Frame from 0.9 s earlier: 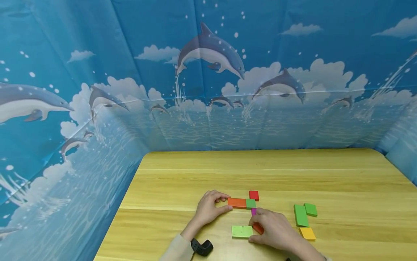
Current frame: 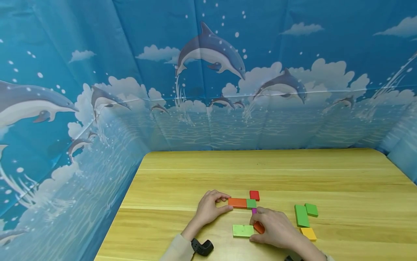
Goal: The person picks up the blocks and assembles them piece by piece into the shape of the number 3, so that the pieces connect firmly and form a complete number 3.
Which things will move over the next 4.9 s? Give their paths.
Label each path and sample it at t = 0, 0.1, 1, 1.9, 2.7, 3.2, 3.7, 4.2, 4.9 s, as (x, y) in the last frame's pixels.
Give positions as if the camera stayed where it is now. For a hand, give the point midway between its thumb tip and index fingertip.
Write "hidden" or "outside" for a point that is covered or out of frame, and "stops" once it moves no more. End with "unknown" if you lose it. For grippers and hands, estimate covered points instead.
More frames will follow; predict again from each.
blue square block: (306, 249) (306, 249) (306, 249) (306, 251) (272, 254) (245, 255) (234, 254) (230, 250) (225, 240)
right hand: (256, 234) (256, 234) (278, 216) (316, 254) (279, 258) (251, 256) (240, 255) (238, 252) (233, 242)

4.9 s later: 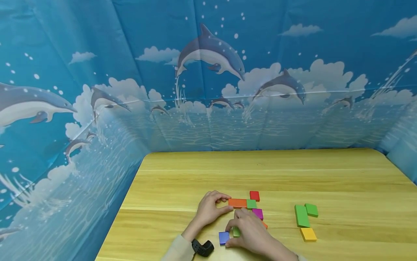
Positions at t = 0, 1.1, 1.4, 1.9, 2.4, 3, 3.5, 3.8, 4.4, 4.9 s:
blue square block: (224, 238) (226, 230) stops
right hand: (232, 240) (235, 234) (235, 233) (235, 232) (236, 232) (237, 232) (237, 233) (237, 233) (237, 232) (259, 217)

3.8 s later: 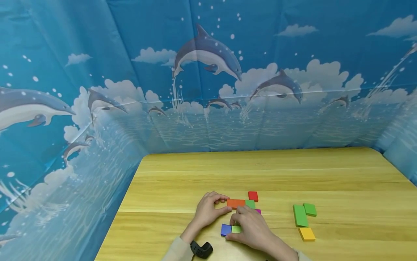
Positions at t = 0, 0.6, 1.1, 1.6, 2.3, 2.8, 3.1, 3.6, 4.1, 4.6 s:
green square block: (310, 210) (310, 210) (310, 210) (310, 209) (309, 209) (298, 199) (285, 193) (271, 191) (263, 188) (254, 184)
right hand: (235, 233) (235, 232) (257, 217) (300, 203) (316, 207) (305, 197) (292, 193) (277, 191) (271, 188) (261, 185)

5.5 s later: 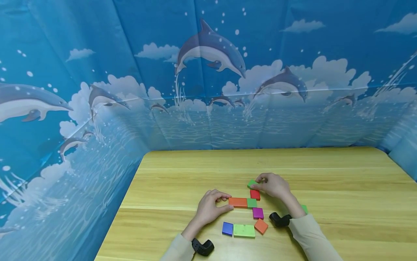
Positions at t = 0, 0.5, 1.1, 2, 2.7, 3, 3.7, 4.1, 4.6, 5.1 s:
green rectangular block: (304, 209) (304, 209) (304, 209) (304, 209) (302, 215) (300, 215) (279, 188) (261, 173) (239, 172) (238, 177)
right hand: (260, 186) (259, 186) (259, 187) (282, 182) (311, 217) (309, 219) (289, 190) (271, 175) (249, 172) (247, 176)

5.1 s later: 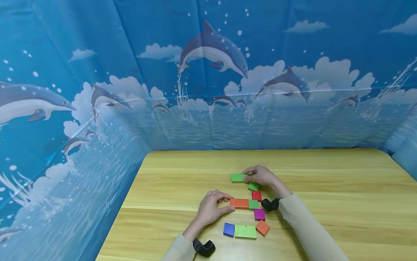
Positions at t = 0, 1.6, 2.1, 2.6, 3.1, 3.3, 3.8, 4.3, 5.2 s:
yellow square block: (310, 235) (310, 235) (310, 235) (310, 235) (310, 235) (310, 235) (310, 234) (301, 220) (263, 177)
right hand: (249, 176) (249, 178) (250, 178) (253, 174) (284, 180) (300, 206) (321, 238) (310, 224) (269, 177)

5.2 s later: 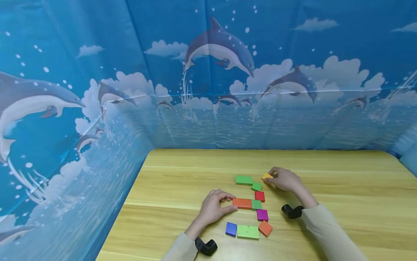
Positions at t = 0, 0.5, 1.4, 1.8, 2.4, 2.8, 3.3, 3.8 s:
yellow square block: (267, 178) (249, 169) (231, 172) (231, 176) stops
right hand: (273, 178) (255, 169) (236, 170) (236, 174) stops

